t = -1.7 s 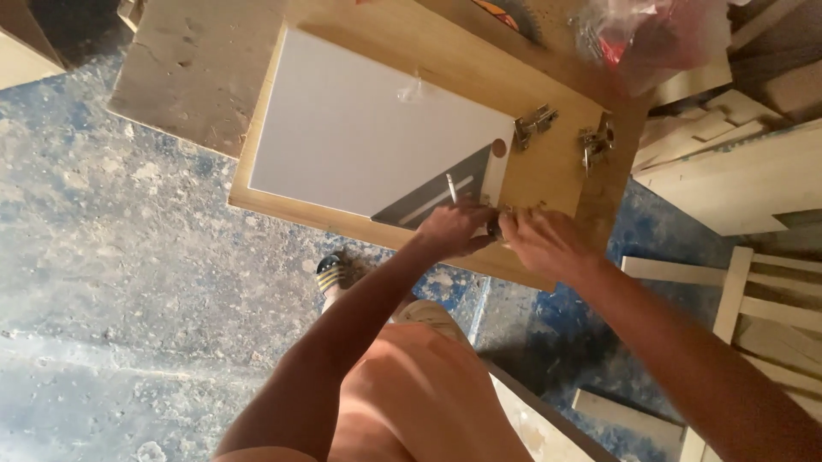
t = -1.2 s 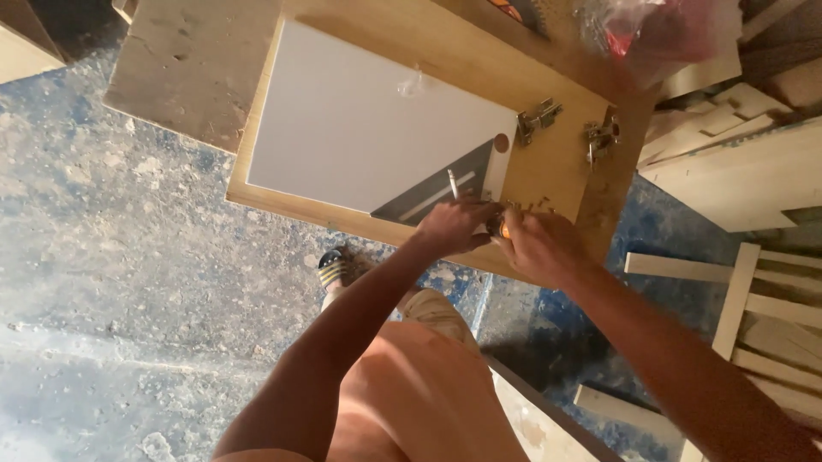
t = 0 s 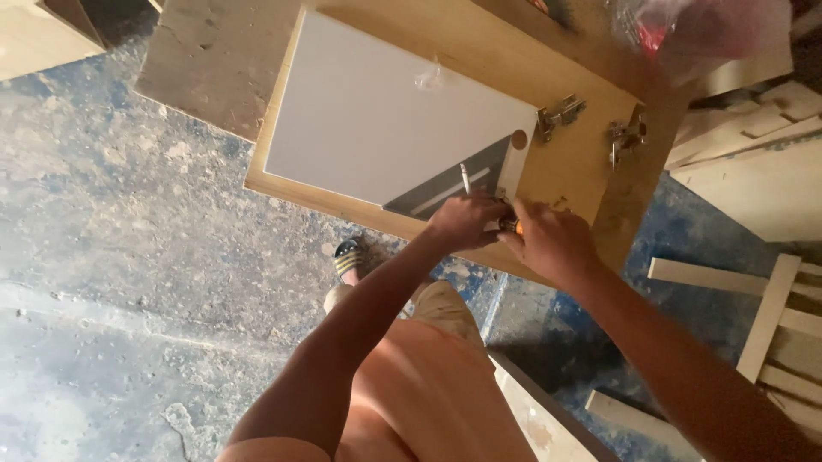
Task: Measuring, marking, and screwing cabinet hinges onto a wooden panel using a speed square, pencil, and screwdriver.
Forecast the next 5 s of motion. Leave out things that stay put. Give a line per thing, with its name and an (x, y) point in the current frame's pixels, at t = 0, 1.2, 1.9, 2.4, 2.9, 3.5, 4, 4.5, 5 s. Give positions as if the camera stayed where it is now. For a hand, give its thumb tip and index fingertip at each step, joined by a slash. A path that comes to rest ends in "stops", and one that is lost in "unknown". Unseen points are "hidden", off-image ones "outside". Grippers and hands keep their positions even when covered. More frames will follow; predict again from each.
orange and black screwdriver: (514, 226) (517, 210) (599, 202) (608, 205) stops
metal speed square: (462, 185) (464, 184) (484, 186) (560, 107) (516, 30) (489, 120) (487, 121) (481, 126) (480, 128)
white cabinet panel: (392, 121) (392, 121) (392, 121) (392, 121) (412, 136) (402, 136) (419, 126) stops
white cigarette: (465, 177) (463, 174) (420, 188) outside outside (457, 11) (469, 29) (483, 55) (439, 21)
metal cabinet hinge: (560, 115) (560, 115) (560, 115) (560, 115) (560, 115) (561, 112) (527, 147) (526, 146) (532, 140)
left hand: (506, 236)/(509, 213) (498, 228)/(522, 180) (460, 214)/(457, 218) (522, 70)/(530, 69) outside (478, 72)/(476, 73) (501, 106)/(506, 79) (515, 141)/(516, 95) (470, 100)/(473, 79)
right hand: (506, 238)/(518, 205) (513, 222)/(525, 219) (597, 210)/(618, 203) (608, 208)/(630, 197) (446, 74)/(448, 43) (583, 123)/(575, 94) (544, 158)/(548, 142) (540, 157)/(549, 137) (524, 150)/(539, 117)

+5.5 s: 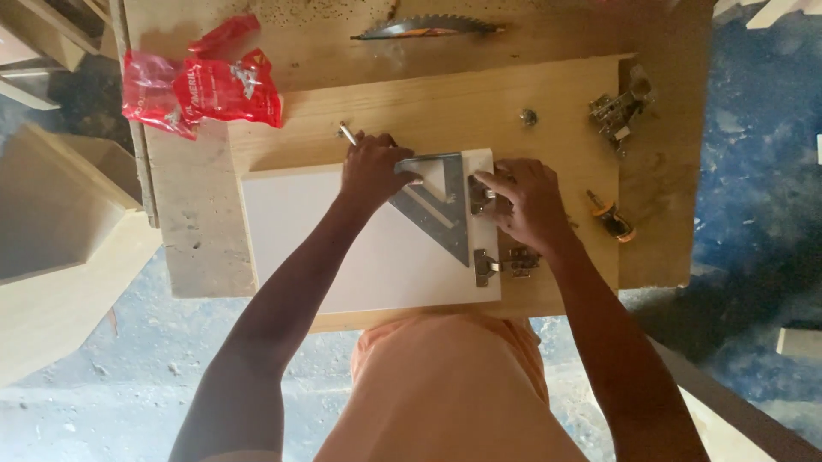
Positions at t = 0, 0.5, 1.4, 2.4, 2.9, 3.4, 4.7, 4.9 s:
orange and black screwdriver: (613, 221) (613, 221) (613, 221) (613, 221) (613, 221) (613, 221) (604, 229) (617, 254)
metal speed square: (434, 200) (436, 202) (430, 200) (417, 193) stops
white cigarette: (348, 135) (347, 140) (348, 143) hidden hidden hidden (471, 328) (450, 296)
right hand: (479, 217)/(480, 175) (468, 210)/(466, 171) (476, 200)/(461, 164) (590, 247)/(596, 235) (582, 231)/(588, 231) (590, 236)/(591, 237) (593, 238)/(607, 216) (604, 272)/(612, 244)

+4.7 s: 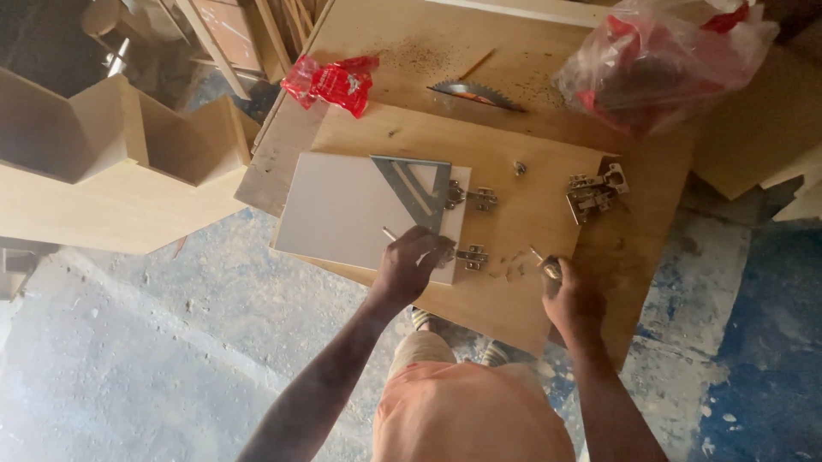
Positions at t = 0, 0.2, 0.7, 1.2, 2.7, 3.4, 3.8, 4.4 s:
orange and black screwdriver: (550, 268) (528, 252) (431, 215) (430, 221) (494, 192) (464, 178) stops
white cigarette: (390, 235) (389, 210) (359, 171) (379, 170) (396, 154) (402, 172) (410, 178) (412, 177)
left hand: (444, 248)/(451, 246) (440, 228)/(443, 225) (397, 203)/(401, 184) (410, 208)/(415, 197) (453, 189)/(445, 146) (458, 193)/(448, 162) (454, 195)/(455, 176) (456, 197)/(458, 180)
right hand: (540, 276)/(555, 259) (515, 266)/(527, 244) (425, 221)/(431, 199) (427, 228)/(430, 205) (488, 198)/(500, 178) (467, 182)/(459, 162) stops

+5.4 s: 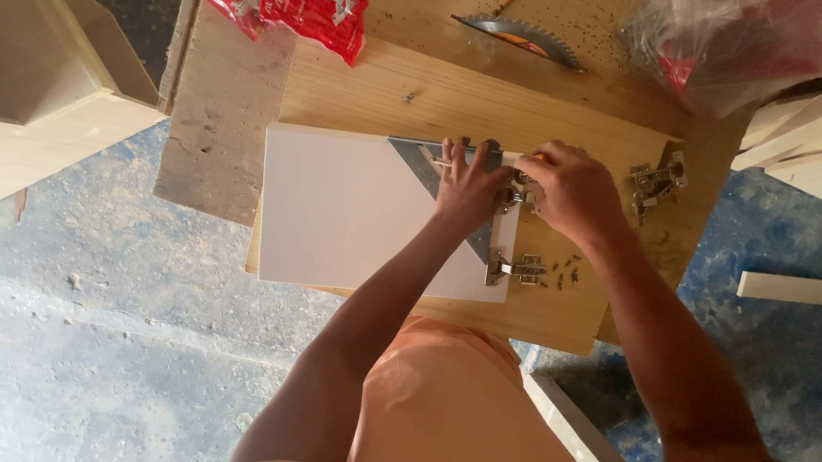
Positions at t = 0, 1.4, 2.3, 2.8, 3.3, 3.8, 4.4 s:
right hand: (535, 184)/(523, 168) (526, 204)/(516, 162) (534, 182)/(528, 173) (517, 162)/(552, 177) (532, 185)/(559, 188) (534, 194)/(530, 175) (535, 193)/(537, 176)

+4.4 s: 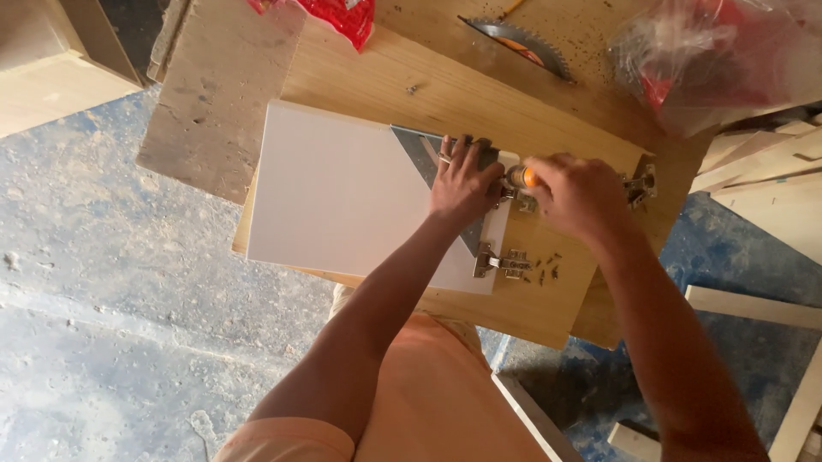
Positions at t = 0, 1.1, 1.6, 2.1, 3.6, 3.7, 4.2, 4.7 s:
right hand: (530, 186)/(533, 169) (534, 178)/(537, 162) (528, 183)/(528, 165) (523, 191)/(525, 171) (509, 162)/(534, 176) (514, 173)/(528, 163) (518, 159)/(539, 166) (515, 162)/(545, 186)

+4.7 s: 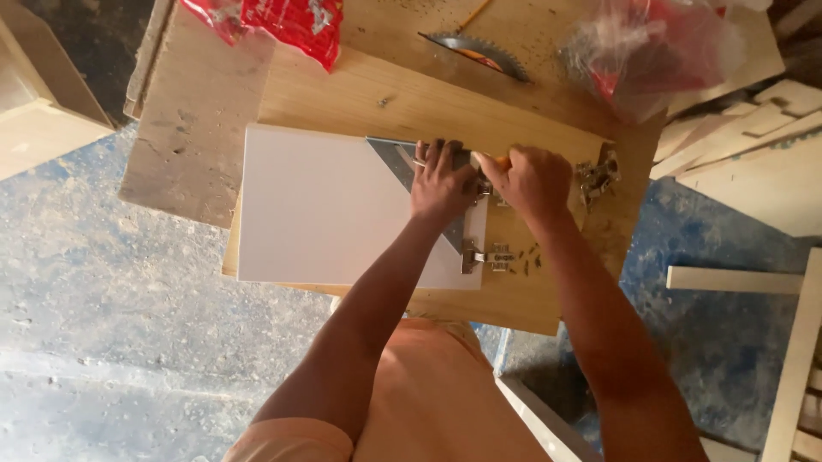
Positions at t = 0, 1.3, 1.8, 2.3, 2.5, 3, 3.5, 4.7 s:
left hand: (476, 183)/(472, 172) (479, 179)/(471, 174) (479, 180)/(472, 175) (474, 180)/(472, 169) (475, 179)/(474, 161) (475, 183)/(473, 160) (474, 179)/(474, 142) (470, 182)/(470, 148)
right hand: (486, 155)/(516, 175) (497, 178)/(489, 152) (489, 175)/(490, 153) (488, 155)/(506, 164) (498, 178)/(495, 162) (484, 171)/(494, 151) (508, 183)/(506, 168) (488, 164)/(513, 165)

